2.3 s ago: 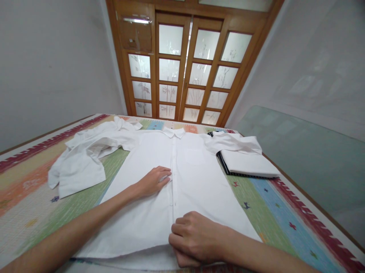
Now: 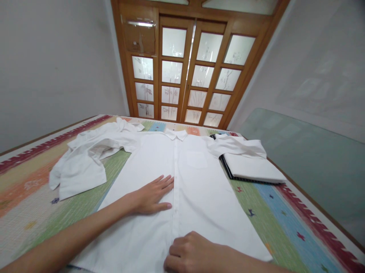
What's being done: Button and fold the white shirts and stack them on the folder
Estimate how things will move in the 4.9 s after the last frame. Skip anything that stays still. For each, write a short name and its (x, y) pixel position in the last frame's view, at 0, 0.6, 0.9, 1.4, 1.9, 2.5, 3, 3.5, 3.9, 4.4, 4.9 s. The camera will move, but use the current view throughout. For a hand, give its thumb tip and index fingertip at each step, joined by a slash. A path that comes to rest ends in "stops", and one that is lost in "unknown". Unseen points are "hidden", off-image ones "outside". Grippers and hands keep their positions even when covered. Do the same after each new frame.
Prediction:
left hand: (170, 209)/(177, 185) (166, 195)/(177, 182) (164, 204)/(171, 179) (156, 189)/(161, 173) (171, 165)/(173, 163) (173, 162)/(175, 161) stops
right hand: (172, 272)/(174, 268) outside/(174, 269) outside/(166, 263) (172, 162)/(176, 164) (179, 160)/(177, 163) (178, 161)/(177, 164) (177, 162)/(176, 163) (175, 163)/(175, 163) (178, 164)/(175, 162) stops

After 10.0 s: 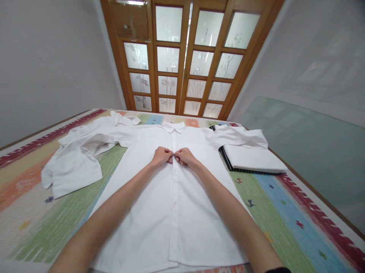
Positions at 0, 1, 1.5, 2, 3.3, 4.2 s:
left hand: (172, 155)/(174, 156) (170, 155)/(172, 156) (171, 154)/(172, 156) (170, 155)/(172, 156) (169, 181)/(173, 169) (159, 173)/(169, 170)
right hand: (175, 155)/(177, 160) (175, 156)/(175, 161) (174, 155)/(174, 156) (176, 156)/(175, 158) (167, 235)/(161, 218) (169, 176)/(174, 175)

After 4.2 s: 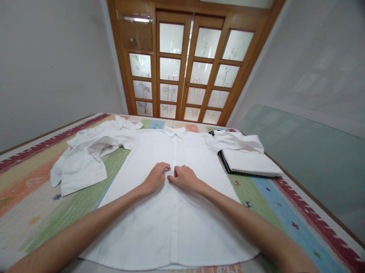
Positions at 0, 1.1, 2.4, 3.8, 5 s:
left hand: (161, 174)/(171, 171) (172, 175)/(175, 177) (172, 176)/(174, 177) (172, 177)/(171, 182) (172, 178)/(172, 180)
right hand: (171, 177)/(175, 177) (179, 176)/(178, 177) stops

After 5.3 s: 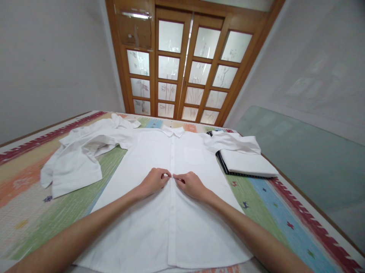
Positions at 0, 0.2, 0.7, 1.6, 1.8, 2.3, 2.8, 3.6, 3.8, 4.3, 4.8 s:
left hand: (169, 178)/(172, 178) (169, 181)/(171, 187) (166, 194)/(168, 202) (171, 209)/(172, 210) (171, 210)/(171, 207) (172, 210)/(169, 208) (172, 210)/(169, 214) (168, 212)/(168, 216) (168, 211)/(166, 215) (166, 197)/(169, 197) (156, 178)/(155, 167)
right hand: (177, 179)/(173, 180) (176, 192)/(172, 190) (170, 210)/(171, 205) (177, 210)/(176, 212) (175, 209)/(176, 213) (175, 212)/(175, 212) (179, 212)/(174, 211) (174, 210)/(175, 212) (176, 211)/(176, 212) (176, 218)/(173, 211) (173, 195)/(171, 178)

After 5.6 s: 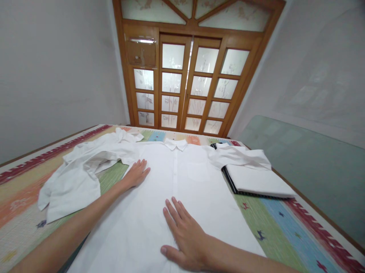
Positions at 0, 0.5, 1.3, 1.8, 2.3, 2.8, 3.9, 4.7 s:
left hand: (149, 169)/(147, 163) (170, 165)/(168, 159) (175, 171)/(175, 164) (175, 170)/(175, 163) (170, 166)/(170, 160) (173, 162)/(173, 156) (171, 164)/(171, 158) (186, 173)/(191, 155)
right hand: (165, 254)/(163, 211) (173, 168)/(174, 163) (175, 150)/(176, 151) (176, 151)/(175, 153) (170, 160)/(169, 155) (173, 169)/(174, 161) unknown

